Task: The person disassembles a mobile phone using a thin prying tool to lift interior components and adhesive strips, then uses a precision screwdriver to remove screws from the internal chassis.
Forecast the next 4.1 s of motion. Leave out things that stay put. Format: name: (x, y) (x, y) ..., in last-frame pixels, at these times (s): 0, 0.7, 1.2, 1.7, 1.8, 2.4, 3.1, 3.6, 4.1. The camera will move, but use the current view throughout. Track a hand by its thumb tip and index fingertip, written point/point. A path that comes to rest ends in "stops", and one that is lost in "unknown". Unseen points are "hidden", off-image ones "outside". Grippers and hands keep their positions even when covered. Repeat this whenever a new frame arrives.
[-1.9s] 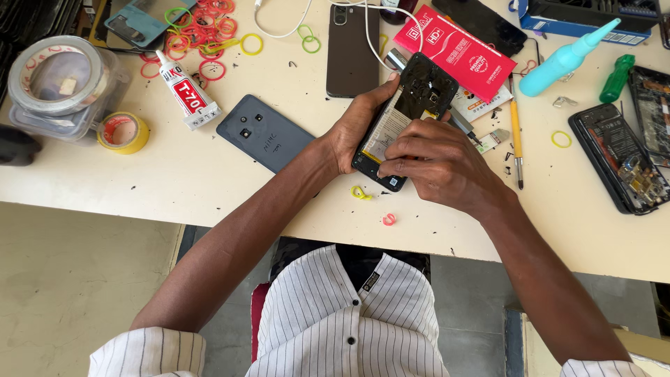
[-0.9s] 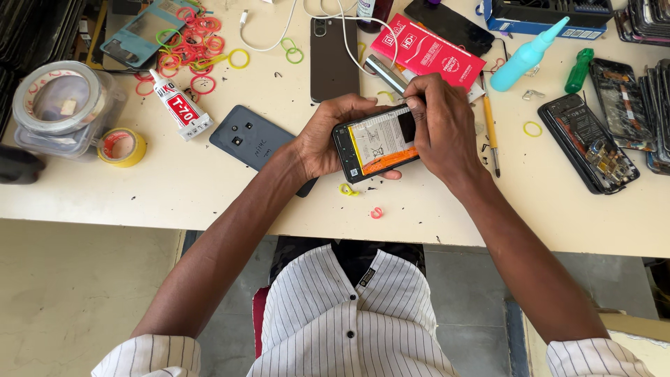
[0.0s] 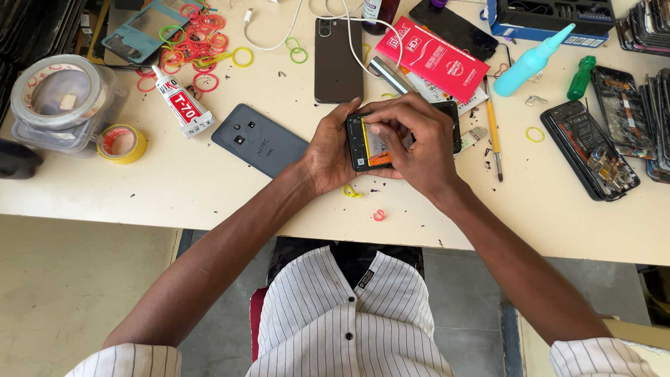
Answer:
left hand: (354, 97)/(393, 116) (355, 96)/(390, 117) (359, 97)/(391, 117) (353, 99)/(399, 111) (357, 99)/(399, 113) (355, 95)/(392, 116) (379, 115)/(388, 114) (372, 103)/(373, 118) (375, 101)/(377, 111)
right hand: (374, 127)/(372, 119) (362, 128)/(360, 120) (368, 133)/(366, 124) (369, 165)/(359, 162) (373, 153)/(363, 150) (368, 147)/(359, 141) (385, 116)/(386, 107) (407, 107)/(400, 90) outside

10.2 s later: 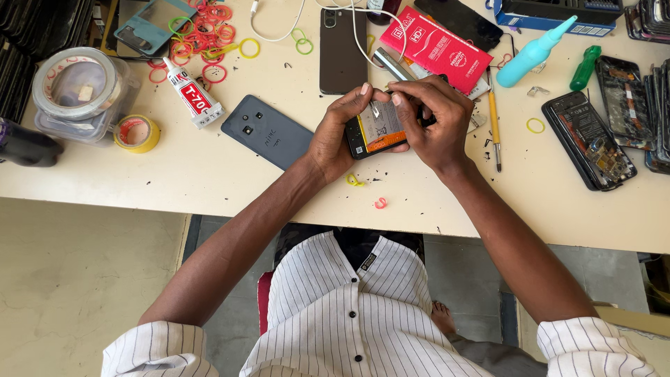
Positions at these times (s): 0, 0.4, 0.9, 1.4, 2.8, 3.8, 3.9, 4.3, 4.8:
opened black phone with exposed battery: (397, 118) (402, 117) (401, 112) (402, 109) (406, 125) stops
small thin metal prying blade: (375, 109) (374, 109) (361, 114) (359, 114) (357, 133) (359, 115) (362, 111) (357, 152) (364, 111)
left hand: (364, 83)/(387, 102) (370, 85)/(396, 74) (348, 83)/(396, 81) (355, 85)/(397, 78) (360, 94)/(395, 109) (361, 90)/(386, 110) (361, 89)/(388, 110) (359, 91)/(405, 94) (363, 89)/(394, 110)
right hand: (396, 95)/(395, 84) (373, 115)/(388, 101) (364, 117)/(363, 107) (363, 117)/(363, 107) (365, 133)/(361, 126) (367, 116)/(366, 110) (366, 112)/(365, 105) (365, 153)/(361, 147) (369, 114)/(368, 106)

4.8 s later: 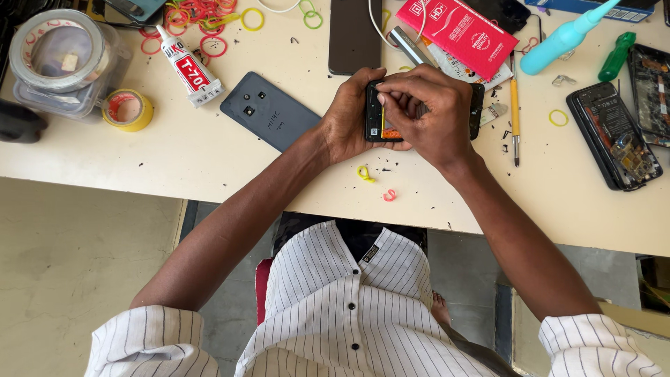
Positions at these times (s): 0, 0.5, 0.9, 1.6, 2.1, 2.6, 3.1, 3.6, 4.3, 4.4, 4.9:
opened black phone with exposed battery: (424, 111) (423, 111) (425, 116) (432, 108) (408, 112) (401, 134) stops
small thin metal prying blade: (378, 93) (371, 104) (397, 85) (446, 51) (449, 46) (384, 75) (373, 82) stops
left hand: (377, 70)/(408, 93) (378, 67)/(410, 92) (381, 69)/(430, 86) (403, 83)/(416, 57) (401, 82)/(401, 78) (360, 64)/(408, 84) (359, 65)/(408, 83) (358, 65)/(402, 83) (360, 69)/(407, 87) stops
right hand: (383, 97)/(383, 87) (378, 109)/(376, 101) (383, 149)/(375, 138) (448, 57)/(448, 52) (447, 52)/(453, 46) (386, 75)/(386, 64) (375, 81)/(376, 72) (372, 87)/(369, 77) (379, 84)/(380, 75) stops

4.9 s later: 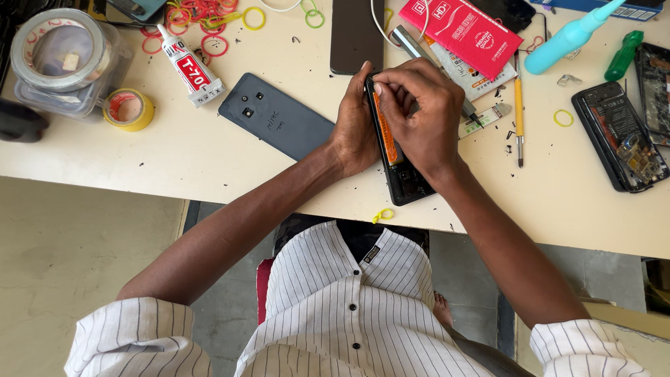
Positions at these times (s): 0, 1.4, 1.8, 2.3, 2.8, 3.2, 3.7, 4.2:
opened black phone with exposed battery: (401, 137) (393, 139) (390, 131) (392, 131) (391, 130) (392, 134) (384, 127) (386, 121)
small thin metal prying blade: (375, 83) (381, 76) (372, 109) (385, 71) (394, 68) (386, 74) (383, 78) (392, 69)
left hand: (363, 64)/(411, 84) (368, 59)/(409, 86) (355, 53)/(409, 82) (363, 53)/(407, 60) (363, 47)/(389, 62) (356, 53)/(411, 59) (372, 53)/(411, 52) (369, 49)/(407, 74)
right hand: (380, 85)/(379, 76) (386, 77)/(383, 70) (382, 102)/(378, 98) (389, 71)/(391, 61) (396, 69)/(397, 59) (390, 74)/(392, 64) (386, 79)/(385, 72) (395, 71)/(394, 62)

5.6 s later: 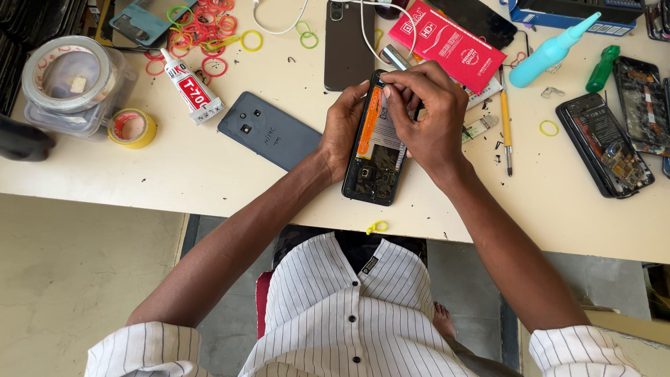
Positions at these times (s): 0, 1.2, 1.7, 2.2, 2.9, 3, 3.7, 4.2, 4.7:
opened black phone with exposed battery: (380, 138) (380, 129) (378, 134) (372, 128) stops
small thin metal prying blade: (383, 85) (367, 123) (382, 77) (347, 155) (349, 153) (348, 154) (347, 174) (345, 183) hidden
left hand: (361, 83)/(398, 94) (356, 73)/(392, 86) (360, 78)/(398, 87) (346, 73)/(391, 67) (346, 75)/(391, 71) (347, 74)/(391, 66) (346, 73)/(389, 61) (343, 67)/(385, 61) (349, 69)/(388, 70)
right hand: (389, 87)/(386, 76) (374, 124)/(371, 117) (389, 79)/(385, 68) (351, 160)/(349, 151) (354, 154)/(352, 147) (353, 155)/(350, 148) (358, 179)/(350, 170) (353, 188)/(344, 183) (374, 174)/(352, 180)

